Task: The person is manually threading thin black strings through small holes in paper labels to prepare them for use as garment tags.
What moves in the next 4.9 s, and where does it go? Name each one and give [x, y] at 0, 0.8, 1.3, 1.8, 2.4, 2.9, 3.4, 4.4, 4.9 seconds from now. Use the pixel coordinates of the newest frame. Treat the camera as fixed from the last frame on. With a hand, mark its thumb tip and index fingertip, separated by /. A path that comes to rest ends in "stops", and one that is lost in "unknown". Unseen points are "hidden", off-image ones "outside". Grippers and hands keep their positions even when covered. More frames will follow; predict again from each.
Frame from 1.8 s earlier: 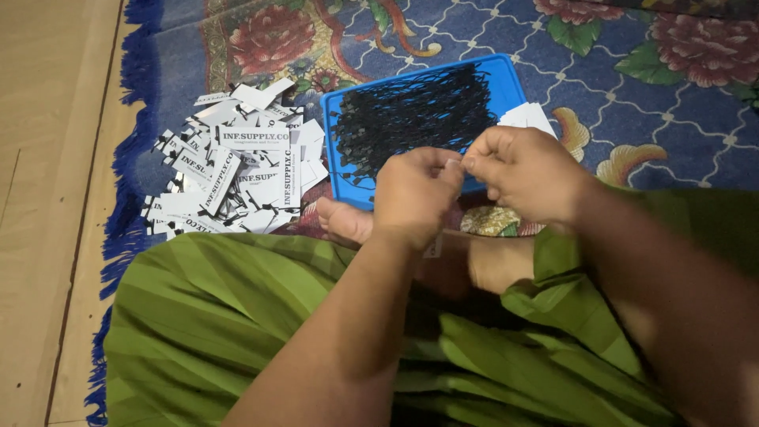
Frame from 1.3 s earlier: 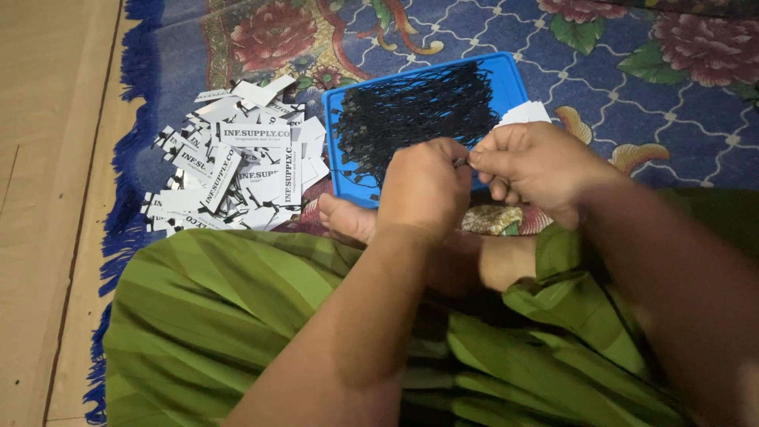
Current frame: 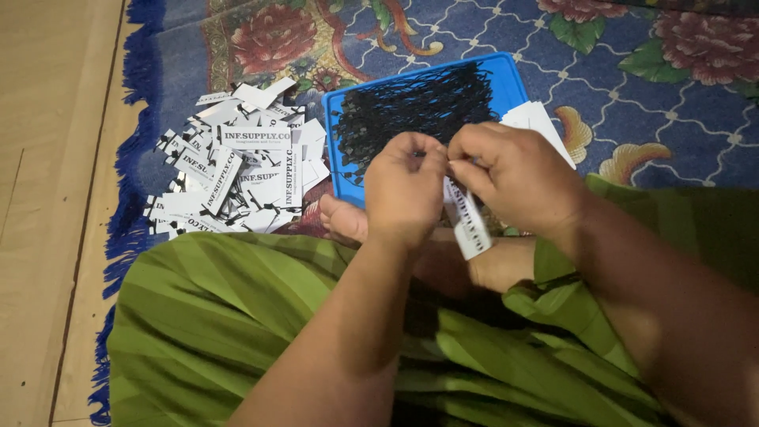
white printed paper label: [466, 216] [474, 215] [477, 200] [481, 195] [479, 206] [478, 193] [258, 140] [218, 147] [218, 147]
white printed paper label: hidden hidden hidden hidden hidden [532, 137] [532, 137] [563, 126] [518, 120]
thin black string: [446, 160] [447, 166] [444, 163] [452, 159] [440, 166] [456, 148] [372, 150] [185, 153] [185, 153]
left hand: [434, 151]/[440, 153] [432, 162]/[433, 167] [430, 157]/[435, 168] [435, 159]/[440, 164] [431, 174]/[430, 166] [466, 190]/[466, 191] [229, 146]/[233, 140] [426, 184]/[431, 181] [433, 178]/[431, 171]
right hand: [451, 168]/[458, 166] [460, 169]/[465, 173] [451, 173]/[455, 176] [464, 160]/[461, 170] [452, 180]/[445, 162] [467, 157]/[463, 151] [519, 154]/[530, 146] [581, 163]/[588, 159] [552, 132]/[553, 124]

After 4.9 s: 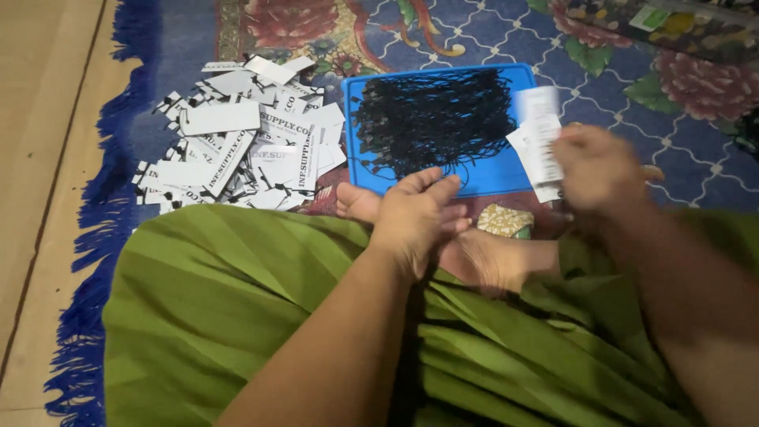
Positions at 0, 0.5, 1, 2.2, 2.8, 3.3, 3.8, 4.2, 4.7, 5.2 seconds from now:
white printed paper label: [541, 134] [425, 154] [423, 146] [407, 142] [399, 141] [467, 163] [503, 190] [502, 181] [506, 226] [501, 236]
thin black string: hidden hidden hidden [467, 168] [495, 153] [522, 139] [505, 156] [490, 171] [470, 184] [463, 186]
left hand: [454, 180]/[444, 173] [437, 167]/[441, 151] [433, 169]/[436, 161] [413, 167]/[418, 161] [400, 163]/[408, 164] [456, 154]/[453, 169] [480, 181]/[485, 169] [475, 181]/[478, 168] [470, 173]/[482, 179] [460, 171]/[464, 177]
right hand: [560, 150]/[559, 143] [462, 194]/[458, 182] [461, 186]/[453, 181] [481, 181]/[483, 182] [572, 121]/[548, 144] [541, 139]/[530, 147] [504, 166]/[504, 172] [504, 176]/[504, 183] [485, 185]/[483, 180] [486, 181]/[480, 174]

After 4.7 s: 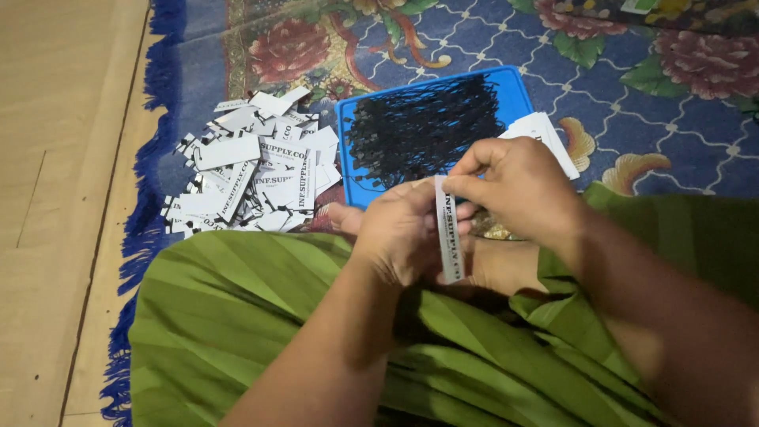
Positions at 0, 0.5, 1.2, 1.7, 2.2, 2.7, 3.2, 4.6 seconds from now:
white printed paper label: [448, 229] [456, 238] [440, 234] [441, 218] [446, 198] [453, 176] [479, 190] [458, 206]
thin black string: [436, 190] [436, 192] [436, 195] [450, 177] [452, 173] [455, 169] [479, 148] [463, 159]
left hand: [439, 180]/[452, 184] [435, 177]/[443, 183] [449, 208]/[445, 200] [436, 183]/[444, 185] [455, 162]/[453, 172] [439, 156]/[452, 172] [478, 150]/[475, 149] [454, 162]/[455, 154]
right hand: [451, 190]/[449, 185] [452, 185]/[447, 179] [465, 167]/[466, 174] [468, 188]/[464, 187] [447, 187]/[446, 189] [457, 170]/[463, 169] [485, 157]/[493, 152] [475, 169]/[471, 173]

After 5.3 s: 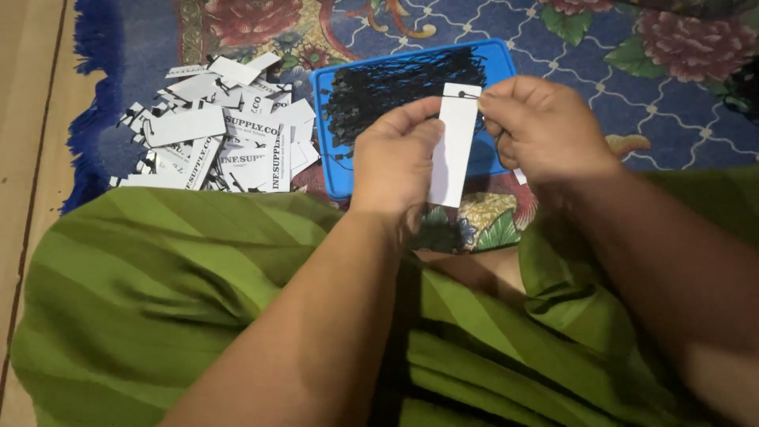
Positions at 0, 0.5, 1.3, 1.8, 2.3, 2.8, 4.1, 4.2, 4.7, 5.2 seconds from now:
white printed paper label: [454, 145] [449, 139] [445, 155] [438, 164] [444, 158] [448, 151] [442, 157] [444, 163] [432, 169] [432, 175]
thin black string: [466, 96] [455, 115] [453, 107] [444, 114] [447, 110] hidden [448, 107] [444, 117] [436, 118] [451, 127]
left hand: [435, 127]/[441, 108] [441, 123]/[457, 129] [431, 108]/[444, 107] [442, 125]/[443, 122] [439, 123]/[448, 117] [451, 101]/[472, 118] [426, 117]/[444, 114] [425, 127]/[444, 133] [416, 109]/[438, 128] [451, 141]/[453, 153]
right hand: [487, 102]/[483, 109] [468, 126]/[463, 132] [472, 121]/[466, 124] [460, 127]/[459, 131] [467, 118]/[463, 124] [461, 109]/[463, 122] [470, 113]/[466, 118] [461, 122]/[455, 125] [457, 128]/[450, 138] [466, 124]/[467, 133]

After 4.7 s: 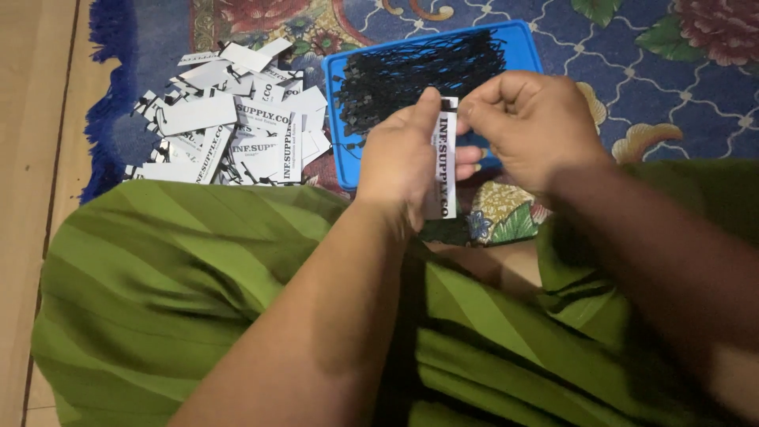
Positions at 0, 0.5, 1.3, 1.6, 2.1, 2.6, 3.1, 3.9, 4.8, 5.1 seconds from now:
white printed paper label: [444, 158] [444, 164] [445, 174] [450, 140] [472, 132] [455, 169] [458, 126] [204, 91] [208, 132] [208, 132]
white printed paper label: hidden hidden hidden hidden hidden hidden hidden [547, 123] [497, 104] [429, 143]
thin black string: [448, 104] [464, 113] [448, 117] [451, 104] [472, 117] [456, 120] [481, 95] hidden hidden hidden
left hand: [428, 94]/[450, 115] [464, 128]/[466, 141] [433, 116]/[448, 119] [437, 110]/[442, 104] [458, 136]/[463, 124] [446, 142]/[446, 140] [428, 152]/[427, 143] [239, 119]/[247, 104] [447, 135]/[430, 136] [431, 128]/[430, 134]
right hand: [470, 115]/[464, 125] [480, 110]/[481, 120] [460, 128]/[456, 124] [464, 111]/[464, 115] [481, 110]/[476, 111] [472, 121]/[463, 117] [500, 97]/[491, 94] [537, 145]/[561, 123] [511, 117]/[523, 117] [439, 155]/[440, 149]

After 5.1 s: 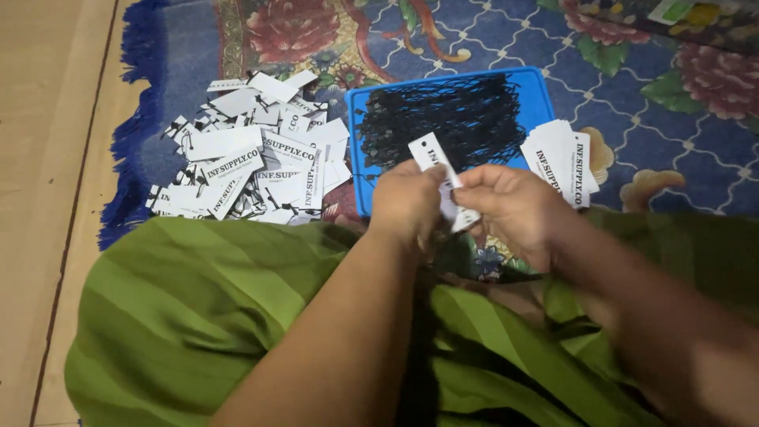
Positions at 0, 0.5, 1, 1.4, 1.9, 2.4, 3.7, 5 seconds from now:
white printed paper label: [442, 181] [416, 182] [393, 183] [375, 171] [396, 177] [343, 192] [396, 178] [459, 242]
left hand: [445, 167]/[443, 170] [381, 191]/[392, 168] [411, 183]/[410, 189] [411, 167]/[399, 159] [418, 175]/[421, 176] [359, 166]/[335, 160] [439, 177]/[426, 184] [462, 202]/[468, 209]
right hand: [452, 195]/[453, 188] [434, 209]/[431, 208] [427, 198]/[422, 190] [432, 200]/[429, 195] [439, 208]/[421, 176] [469, 207]/[465, 209] [483, 202]/[483, 172] [472, 209]/[481, 214]

